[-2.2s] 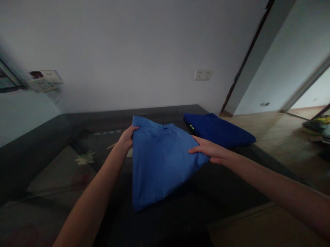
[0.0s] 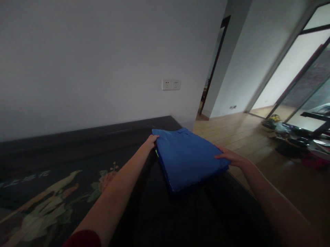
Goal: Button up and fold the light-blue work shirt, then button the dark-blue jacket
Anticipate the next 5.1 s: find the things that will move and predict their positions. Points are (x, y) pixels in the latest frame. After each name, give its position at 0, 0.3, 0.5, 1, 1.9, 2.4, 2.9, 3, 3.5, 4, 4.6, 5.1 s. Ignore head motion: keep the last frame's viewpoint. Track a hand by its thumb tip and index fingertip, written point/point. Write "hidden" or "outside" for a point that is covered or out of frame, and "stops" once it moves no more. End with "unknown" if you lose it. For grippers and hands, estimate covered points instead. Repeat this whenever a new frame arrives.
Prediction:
light-blue work shirt: (188, 156) (189, 156) (189, 157) (188, 155) (187, 156) (185, 156) (186, 156) (186, 157) (191, 153) (191, 154) (185, 171) (185, 171)
left hand: (161, 136)/(161, 134) (159, 136)/(152, 128) (177, 150)/(179, 145) (193, 183)/(195, 170) (166, 139)/(167, 134) (192, 183)/(193, 169) (191, 184)/(192, 168) (191, 184)/(192, 168) (191, 185)/(191, 169) (186, 180)/(188, 165) (93, 217)/(101, 210) outside
right hand: (214, 157)/(207, 146) (215, 155)/(210, 145) (214, 153)/(212, 144) (214, 155)/(212, 149) (203, 158)/(201, 150) (181, 138)/(182, 133) (176, 139)/(179, 134) (176, 138)/(179, 133) (152, 145)/(152, 138) (148, 146)/(150, 138) (119, 194)/(118, 188) outside

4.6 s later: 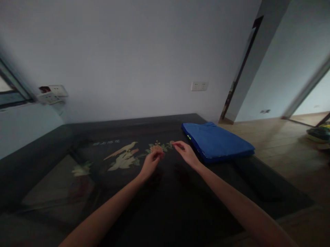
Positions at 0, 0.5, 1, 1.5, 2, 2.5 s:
left hand: (161, 156)/(164, 154) (153, 182)/(159, 183) (157, 190)/(163, 190) stops
right hand: (175, 146)/(173, 145) (161, 171)/(158, 172) (158, 175)/(157, 180) (157, 177)/(157, 183) stops

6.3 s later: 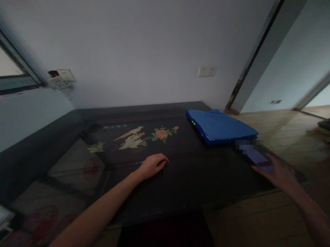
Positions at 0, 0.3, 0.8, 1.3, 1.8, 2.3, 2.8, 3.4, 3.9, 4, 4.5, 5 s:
light-blue work shirt: (221, 126) (221, 126) (220, 125) (218, 123) (219, 122) (212, 123) (164, 149) (163, 139) (162, 136) (162, 141) (165, 152) (166, 151)
left hand: (164, 163)/(168, 164) (164, 162)/(168, 164) (165, 163)/(168, 164) (164, 163)/(168, 164) (164, 163)/(168, 164) (164, 160)/(167, 160) (146, 142)/(148, 141) (153, 146)/(151, 132) (157, 163)/(169, 159) (159, 168)/(171, 167) (173, 207)/(172, 202) (167, 154)/(165, 142)

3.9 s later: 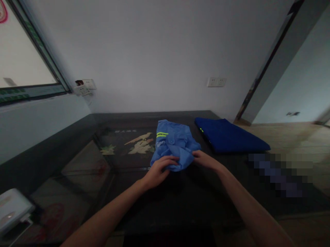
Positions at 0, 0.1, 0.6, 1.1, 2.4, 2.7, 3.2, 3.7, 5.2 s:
light-blue work shirt: (174, 145) (174, 149) (176, 160) (177, 160) (180, 164) (179, 166) (165, 150) (168, 177) (166, 161)
left hand: (167, 171)/(179, 168) (168, 177)/(181, 177) (183, 220)/(182, 215) (177, 163)/(175, 150) (165, 163)/(166, 154) (165, 163)/(165, 163) (110, 136)/(109, 136) (105, 186)/(104, 172) (172, 172)/(166, 175)
right hand: (189, 157)/(189, 161) (196, 151)/(195, 155) (193, 149)/(191, 150) (187, 153)/(187, 153) (202, 156)/(200, 150) (194, 161)/(196, 155) (214, 149)/(215, 147) (226, 168)/(223, 160) (176, 170)/(176, 169)

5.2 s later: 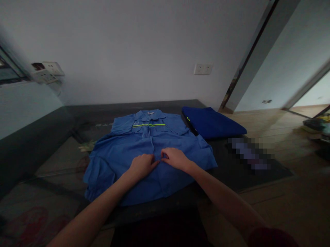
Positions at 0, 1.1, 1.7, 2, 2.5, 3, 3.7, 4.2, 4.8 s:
light-blue work shirt: (151, 151) (149, 150) (147, 164) (149, 166) (143, 168) (143, 154) (142, 150) (141, 152) (141, 154)
left hand: (158, 161)/(153, 164) (162, 166)/(161, 160) (146, 231)/(159, 220) unknown
right hand: (162, 159)/(162, 157) (170, 126)/(168, 123) (152, 121)/(152, 117) (154, 124)/(155, 122) (179, 117)/(179, 118) (193, 136)/(194, 135) (174, 142)/(174, 138) (175, 143)/(173, 137) (175, 141)/(173, 140)

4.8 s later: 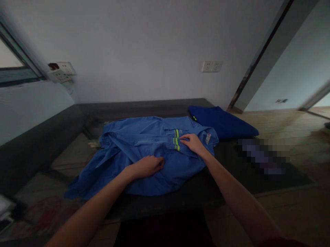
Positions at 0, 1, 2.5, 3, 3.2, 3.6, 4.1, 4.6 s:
left hand: (162, 166)/(163, 167) (163, 158)/(160, 162) (174, 141)/(172, 146) (174, 142)/(173, 145) (174, 142)/(173, 145) (172, 140)/(172, 144) (174, 142)/(175, 144) (171, 142)/(171, 139)
right hand: (181, 141)/(179, 139) (181, 135)/(178, 136) (175, 141)/(171, 138) (176, 142)/(178, 145) (177, 140)/(177, 143) (176, 140)/(175, 143) (176, 141)/(175, 140) (178, 138)/(176, 137)

